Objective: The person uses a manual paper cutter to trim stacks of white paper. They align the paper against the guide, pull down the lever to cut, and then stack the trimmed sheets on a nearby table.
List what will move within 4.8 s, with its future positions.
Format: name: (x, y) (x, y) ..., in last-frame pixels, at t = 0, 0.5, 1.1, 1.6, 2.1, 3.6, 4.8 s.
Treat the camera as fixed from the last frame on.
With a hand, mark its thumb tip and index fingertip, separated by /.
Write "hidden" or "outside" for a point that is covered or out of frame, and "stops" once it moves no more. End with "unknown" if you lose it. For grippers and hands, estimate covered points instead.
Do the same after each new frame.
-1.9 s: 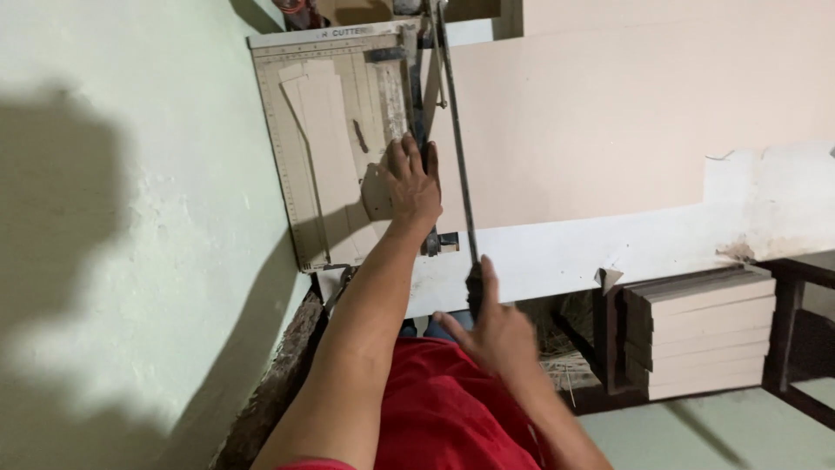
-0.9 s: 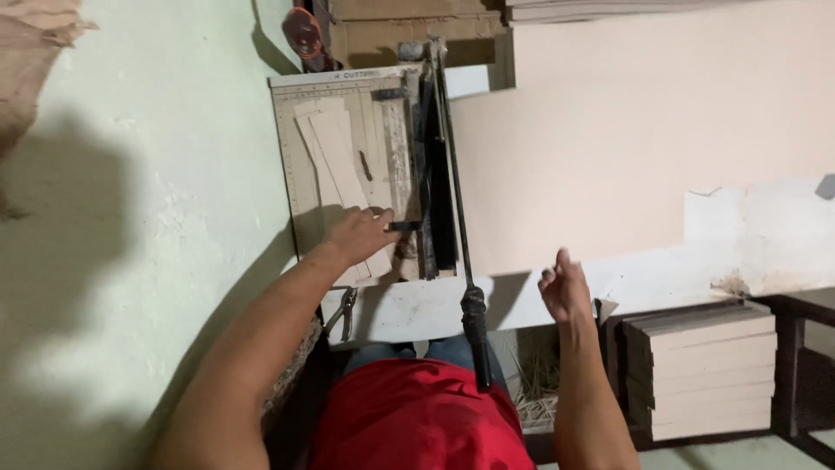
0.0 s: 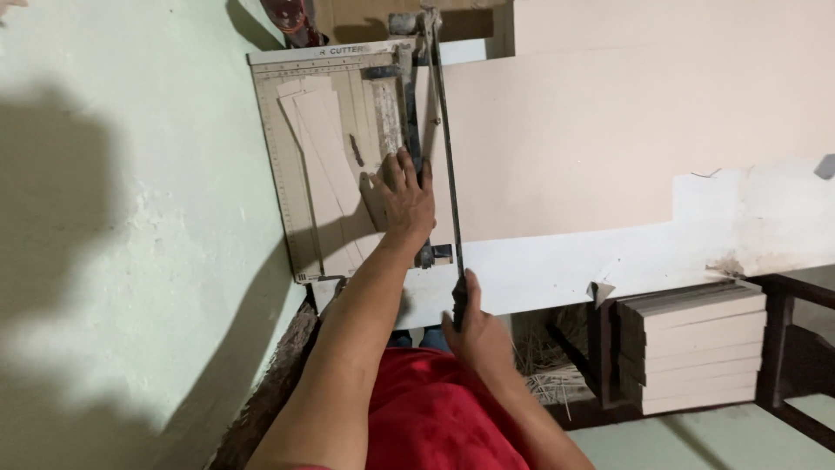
paper cutter lever with black handle: (454, 209) (457, 223) (457, 223) (457, 202) (445, 190) (453, 202) (458, 219)
large beige paperboard sheet: (551, 146) (563, 146) (540, 147) (542, 151) (554, 149) (527, 149) (540, 170)
beige paperboard strip: hidden (431, 155) (353, 168) (353, 177) (353, 177) hidden hidden
beige paperboard strip: hidden hidden hidden hidden (428, 160) (345, 178) hidden
left hand: (428, 221)/(425, 163) (440, 222)/(428, 226) (415, 211)/(417, 178) (426, 222)/(427, 159) (433, 223)/(425, 161) (427, 225)/(426, 162) (392, 230)/(395, 222)
right hand: (444, 319)/(468, 274) (488, 291)/(482, 275) (526, 230)/(524, 235) (429, 328)/(479, 266) (456, 298)/(463, 264) (444, 316)/(470, 276) (531, 243)/(532, 254)

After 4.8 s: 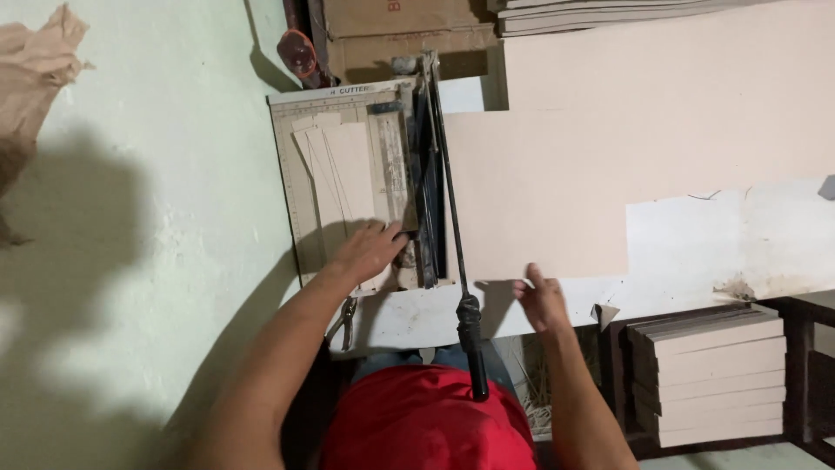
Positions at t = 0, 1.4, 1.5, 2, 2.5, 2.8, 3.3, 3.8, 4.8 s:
paper cutter lever with black handle: (457, 242) (457, 242) (457, 242) (457, 242) (450, 225) (450, 225) (458, 242) (458, 242) (445, 217)
large beige paperboard sheet: (535, 195) (521, 170) (524, 173) (504, 175) (501, 177) (511, 174) (516, 175) (489, 181) (497, 176)
beige paperboard strip: hidden (426, 196) (392, 184) (353, 195) (353, 195) (353, 195) hidden hidden hidden
beige paperboard strip: hidden hidden hidden hidden hidden (430, 171) (369, 192) (354, 196) (354, 196)
left hand: (395, 251)/(397, 243) (438, 258)/(430, 274) (423, 272)/(418, 279) (434, 242)/(427, 194) (431, 245)/(424, 191) (432, 241)/(431, 191) (397, 281)/(396, 275) (438, 245)/(426, 192) (432, 243)/(424, 184)
right hand: (529, 264)/(531, 275) (501, 275)/(511, 272) (523, 255)/(540, 263) (504, 252)/(500, 261) (445, 336)/(467, 292) (447, 331)/(470, 291) (526, 254)/(527, 265) (493, 262)/(490, 274) (451, 325)/(465, 287)

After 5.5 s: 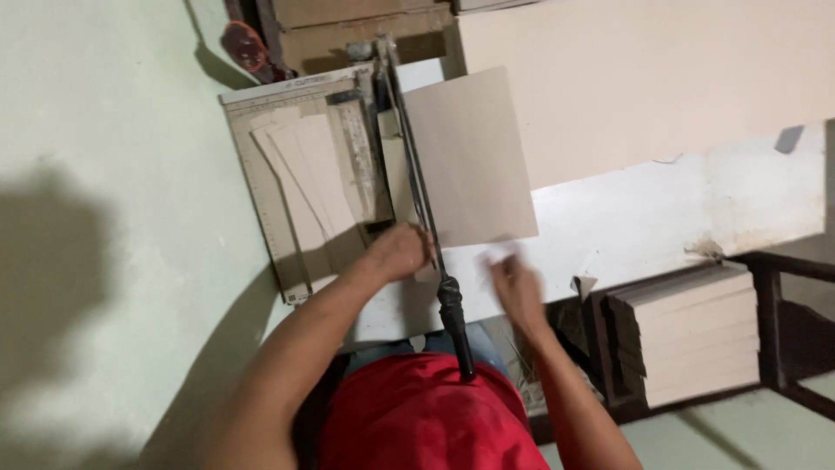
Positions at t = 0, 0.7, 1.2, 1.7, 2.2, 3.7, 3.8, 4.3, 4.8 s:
large beige paperboard sheet: (471, 159) (449, 166) (452, 160) (458, 160) (466, 164) (446, 162) (446, 162) (453, 189) (430, 169)
beige paperboard strip: (398, 183) (324, 190) (324, 190) (324, 190) hidden hidden hidden hidden hidden
beige paperboard strip: hidden hidden hidden (401, 162) (332, 195) (332, 188) (332, 188) hidden hidden
beige paperboard strip: hidden hidden hidden hidden hidden (404, 168) (404, 177) (332, 192) (330, 188)
left hand: (420, 252)/(418, 251) (396, 222)/(400, 187) (410, 235)/(396, 179) (401, 226)/(416, 197) (374, 263)/(373, 260) (415, 234)/(420, 211) (417, 245)/(415, 242) (373, 245)/(373, 241) (414, 230)/(394, 183)
right hand: (477, 261)/(492, 266) (510, 227)/(518, 205) (426, 315)/(452, 286) (431, 326)/(458, 275) (521, 224)/(525, 202) (449, 294)/(457, 266) (464, 253)/(470, 240) (495, 243)/(496, 228) (468, 224)/(470, 211)

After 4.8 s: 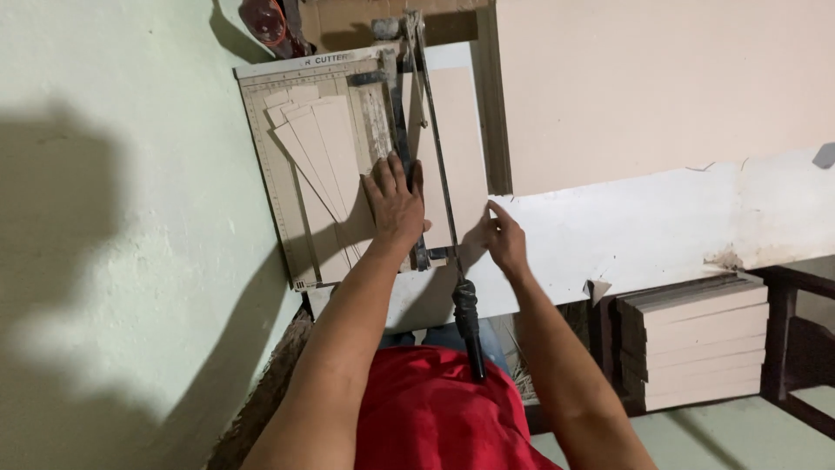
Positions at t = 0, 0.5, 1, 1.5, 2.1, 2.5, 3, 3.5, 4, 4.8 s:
paper cutter lever with black handle: (450, 222) (439, 190) (444, 189) (452, 213) (447, 222) (447, 222) (447, 222) (447, 222) (439, 196) (450, 222)
large beige paperboard sheet: (450, 159) (454, 158) (464, 158) (464, 158) (459, 152) (458, 158) (457, 185) (441, 156) (453, 161) (453, 161)
beige paperboard strip: hidden hidden (422, 145) (421, 151) (350, 175) (344, 179) (343, 174) (343, 174) (343, 174) hidden
left hand: (430, 223)/(413, 172) (428, 224)/(415, 162) (427, 223)/(417, 163) (433, 225)/(434, 194) (373, 245)/(390, 234) (356, 226)/(370, 212) (383, 222)/(386, 202) (433, 228)/(418, 167) (429, 227)/(418, 166) (432, 238)/(442, 220)
right hand: (486, 219)/(489, 206) (442, 299)/(456, 269) (445, 304)/(458, 271) (444, 314)/(467, 272) (450, 221)/(490, 209) (457, 211)/(481, 205) (464, 228)/(476, 209) (459, 208)/(467, 188) (446, 300)/(461, 269) (479, 245)/(479, 239)

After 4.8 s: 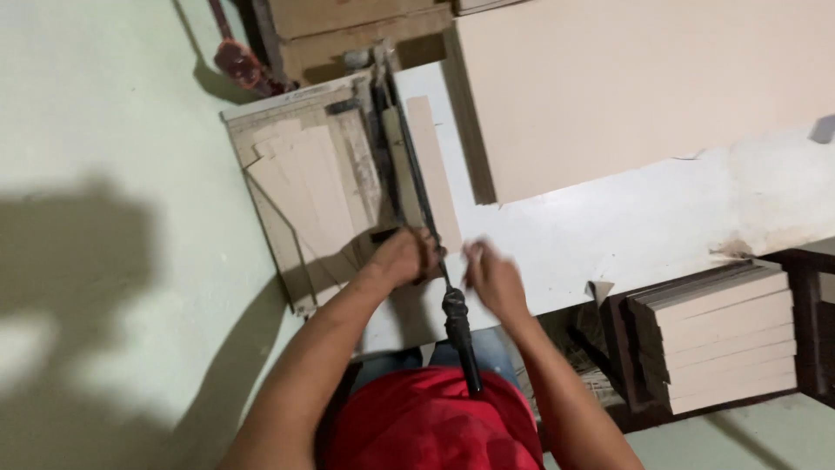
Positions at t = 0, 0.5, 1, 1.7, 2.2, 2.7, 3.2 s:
large beige paperboard sheet: (434, 175) (423, 168) (407, 179) (406, 177) hidden hidden hidden
beige paperboard strip: (404, 180) (327, 204) stops
beige paperboard strip: hidden hidden hidden hidden (404, 176) (404, 192) (375, 249)
left hand: (418, 254)/(425, 235) (355, 253)/(341, 232) (353, 222)/(314, 184) (414, 244)/(394, 189) (423, 241)/(401, 184) (430, 271)/(420, 270) (362, 256)/(357, 255)
right hand: (460, 257)/(462, 250) (439, 224)/(458, 209) (434, 224)/(431, 206) (445, 305)/(459, 258) (439, 326)/(457, 284) (446, 339)/(456, 292) (474, 299)/(480, 271)

